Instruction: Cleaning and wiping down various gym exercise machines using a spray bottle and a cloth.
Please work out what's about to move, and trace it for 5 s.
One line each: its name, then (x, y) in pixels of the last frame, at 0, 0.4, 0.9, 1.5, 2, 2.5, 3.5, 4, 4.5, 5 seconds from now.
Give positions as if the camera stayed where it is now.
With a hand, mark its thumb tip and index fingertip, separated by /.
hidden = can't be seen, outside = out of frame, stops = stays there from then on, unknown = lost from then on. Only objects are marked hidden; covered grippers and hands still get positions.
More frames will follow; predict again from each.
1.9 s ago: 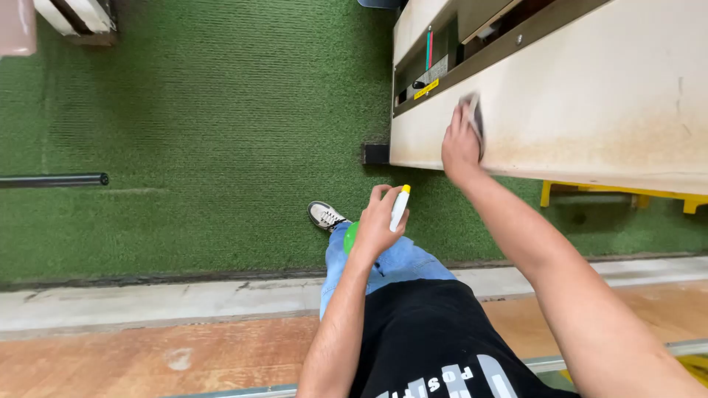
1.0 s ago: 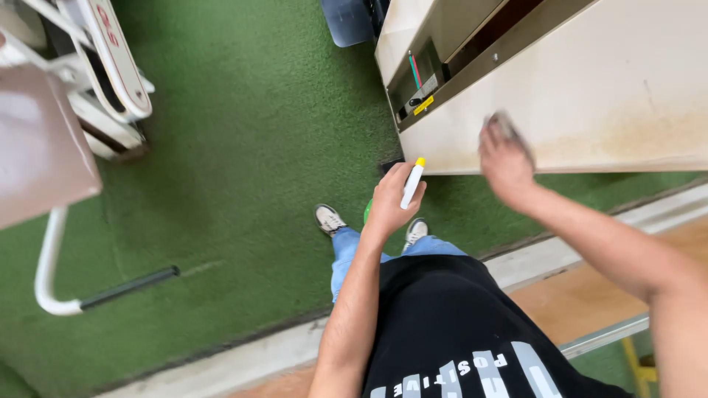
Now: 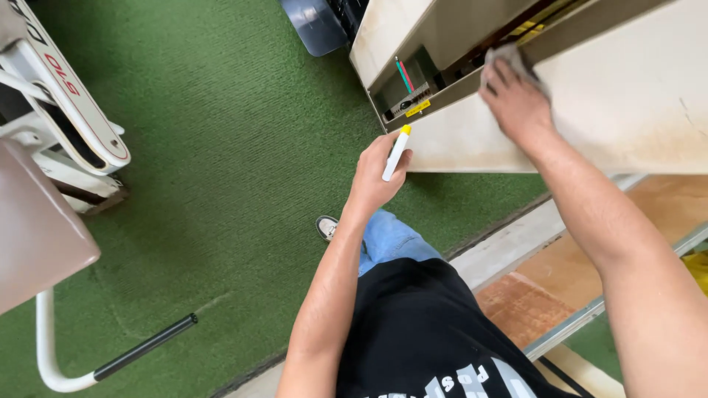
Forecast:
green spray bottle with white and yellow nozzle: (394, 159) (405, 107) (398, 89) (367, 100) (351, 96) (334, 93) (331, 73) (334, 75) (328, 71) (314, 63)
grey cleaning cloth: (513, 66) (507, 72) (459, 22) (426, 5) outside (409, 70) (370, 41) (392, 91) (366, 48) (383, 87)
left hand: (408, 154)/(403, 134) (422, 99)/(412, 108) (411, 83)/(387, 61) (373, 93)/(363, 81) (356, 91)/(350, 78) (340, 87)/(334, 76) (334, 67)/(330, 63) (336, 71)/(331, 66) (329, 66)/(324, 62) (316, 56)/(310, 53)
right hand: (513, 106)/(487, 91) (512, 109)/(472, 99) (452, 49)/(434, 24) (419, 33)/(408, 15) (398, 4)/outside (406, 86)/(399, 78) (374, 59)/(367, 55) (391, 107)/(386, 102) (367, 66)/(359, 60) (383, 95)/(377, 99)

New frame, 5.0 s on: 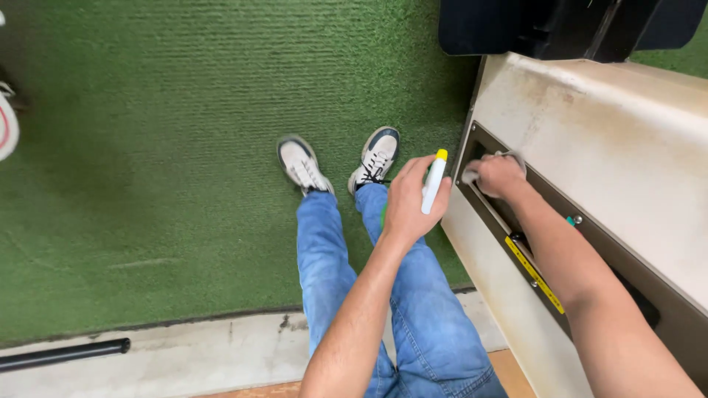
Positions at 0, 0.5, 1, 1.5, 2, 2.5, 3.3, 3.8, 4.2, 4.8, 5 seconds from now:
green spray bottle with white and yellow nozzle: (431, 189) (429, 93) (411, 36) outside outside outside outside outside outside outside outside
grey cleaning cloth: (492, 166) (460, 142) (455, 58) (462, 6) outside outside outside outside outside (462, 31) (565, 37)
left hand: (445, 179)/(435, 156) (455, 94)/(424, 98) (416, 52)/(423, 1) outside outside outside outside outside outside outside outside
right hand: (483, 182)/(470, 172) (410, 133)/(414, 122) (454, 65)/(472, 37) (433, 26)/outside (420, 13)/outside outside outside outside outside (436, 45)/(457, 18) (536, 31)/(574, 24)

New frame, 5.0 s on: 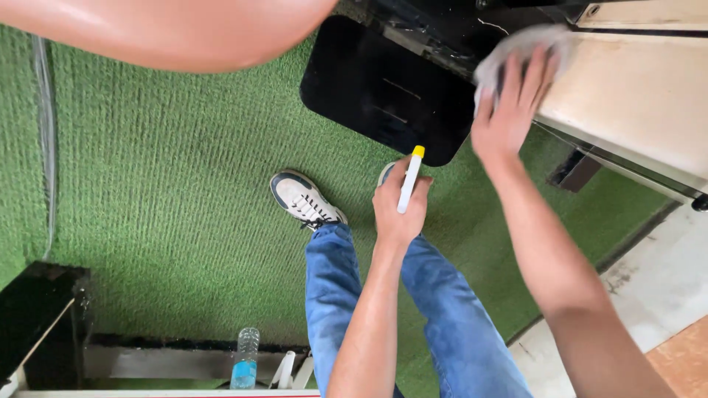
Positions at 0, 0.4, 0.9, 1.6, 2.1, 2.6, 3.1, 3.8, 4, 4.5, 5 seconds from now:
green spray bottle with white and yellow nozzle: (408, 186) (409, 180) (405, 177) (389, 174) (336, 172) (281, 171) (259, 142) (235, 136) (231, 139) (243, 147) (246, 155)
grey cleaning cloth: (520, 66) (507, 54) (476, 50) (474, 43) (404, 12) outside outside outside outside outside outside
left hand: (425, 178)/(415, 156) (422, 171)/(412, 147) (417, 166)/(406, 142) (398, 165)/(387, 139) (339, 148)/(325, 126) (273, 146)/(259, 126) (243, 116)/(238, 98) (218, 111)/(209, 95) (214, 117)/(207, 98) (227, 123)/(219, 106) (229, 130)/(223, 113)
right hand: (489, 89)/(514, 53) (495, 58)/(530, 24) (454, 69)/(468, 34) (458, 73)/(439, 49) (408, 33)/outside outside outside outside (318, 0)/outside (333, 18)/outside (362, 34)/(331, 14)

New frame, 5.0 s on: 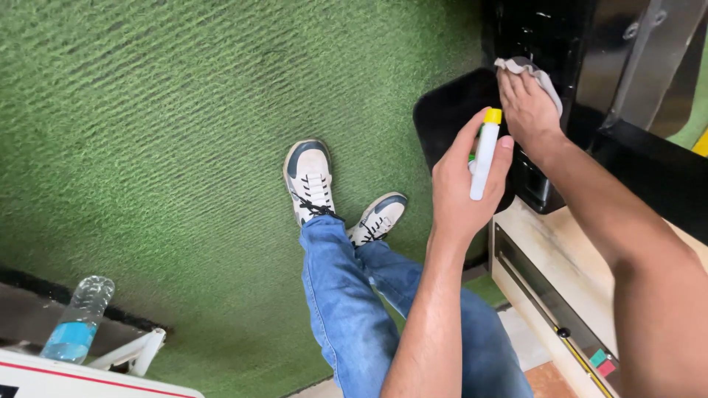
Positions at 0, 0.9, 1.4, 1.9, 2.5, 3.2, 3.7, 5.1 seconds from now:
green spray bottle with white and yellow nozzle: (482, 161) (462, 206) (472, 225) (482, 225) (480, 297) (624, 395) outside hidden
grey cleaning cloth: (531, 80) (564, 155) (556, 178) (534, 64) (649, 178) outside outside outside
left hand: (508, 139)/(486, 111) (486, 193)/(468, 167) (501, 216)/(491, 189) (509, 215)/(499, 192) (515, 284)/(505, 250) (669, 390)/(667, 340) outside unknown
right hand: (511, 108)/(503, 74) (547, 179)/(535, 148) (536, 204)/(523, 172) (549, 54)/(556, 52) (605, 192)/(609, 165) (693, 283)/(691, 236) outside outside

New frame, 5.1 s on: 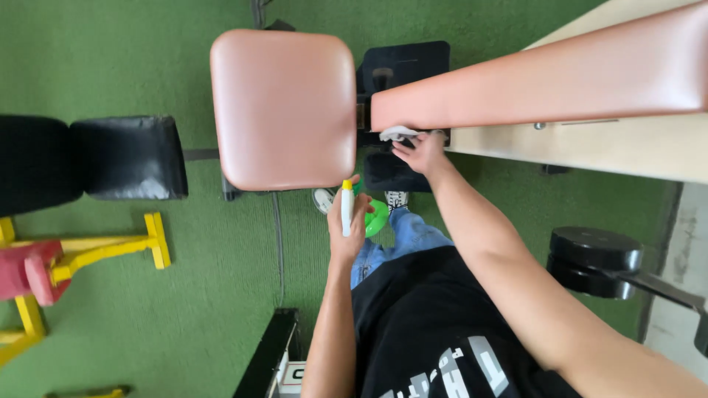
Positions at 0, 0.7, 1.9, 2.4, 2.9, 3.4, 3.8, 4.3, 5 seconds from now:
green spray bottle with white and yellow nozzle: (348, 213) (320, 185) (424, 171) (402, 173) (395, 176) (426, 213) (479, 234) (489, 289) (461, 361)
grey cleaning cloth: (403, 135) (488, 125) (555, 124) (500, 122) (603, 168) (613, 253) (594, 233) (590, 278) (571, 260)
left hand: (363, 196)/(357, 178) (338, 178)/(346, 161) (449, 167)/(451, 152) (426, 169)/(433, 150) (420, 179)/(431, 163) (451, 222)/(462, 207) (505, 237)/(511, 217) (514, 286)/(514, 262) (482, 352)/(478, 330)
right hand: (430, 126)/(417, 132) (507, 116)/(505, 97) (535, 122)/(549, 116) (521, 122)/(513, 115) (565, 188)/(625, 155) (559, 210)/(585, 222) (539, 236)/(558, 224) (564, 278)/(608, 276) (553, 276)/(525, 265)

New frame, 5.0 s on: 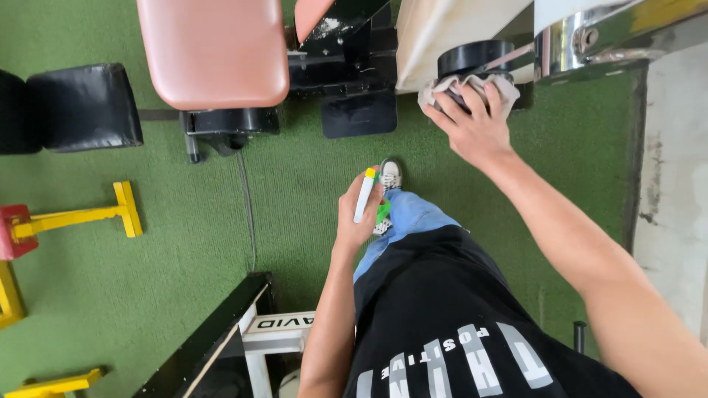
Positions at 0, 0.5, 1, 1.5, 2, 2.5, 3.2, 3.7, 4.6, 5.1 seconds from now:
green spray bottle with white and yellow nozzle: (363, 200) (400, 198) (486, 204) (528, 251) (566, 265) (575, 239) (641, 159) (688, 89) (695, 101) outside
grey cleaning cloth: (469, 94) (479, 93) (498, 89) (520, 98) (667, 68) (639, 60) (662, 45) (657, 8) outside outside
left hand: (379, 185)/(379, 170) (409, 181)/(400, 167) (493, 187)/(473, 174) (532, 231)/(510, 221) (573, 246)/(551, 232) (581, 218)/(556, 205) (654, 129)/(622, 115) (707, 56)/(683, 58) outside/(680, 62) outside/(695, 55)
right hand: (458, 121)/(427, 109) (466, 120)/(441, 112) (508, 125)/(473, 113) (529, 121)/(509, 115) (624, 129)/(597, 108) (626, 110)/(595, 96) (648, 58)/(670, 53) (544, 5)/outside (620, 20)/outside outside

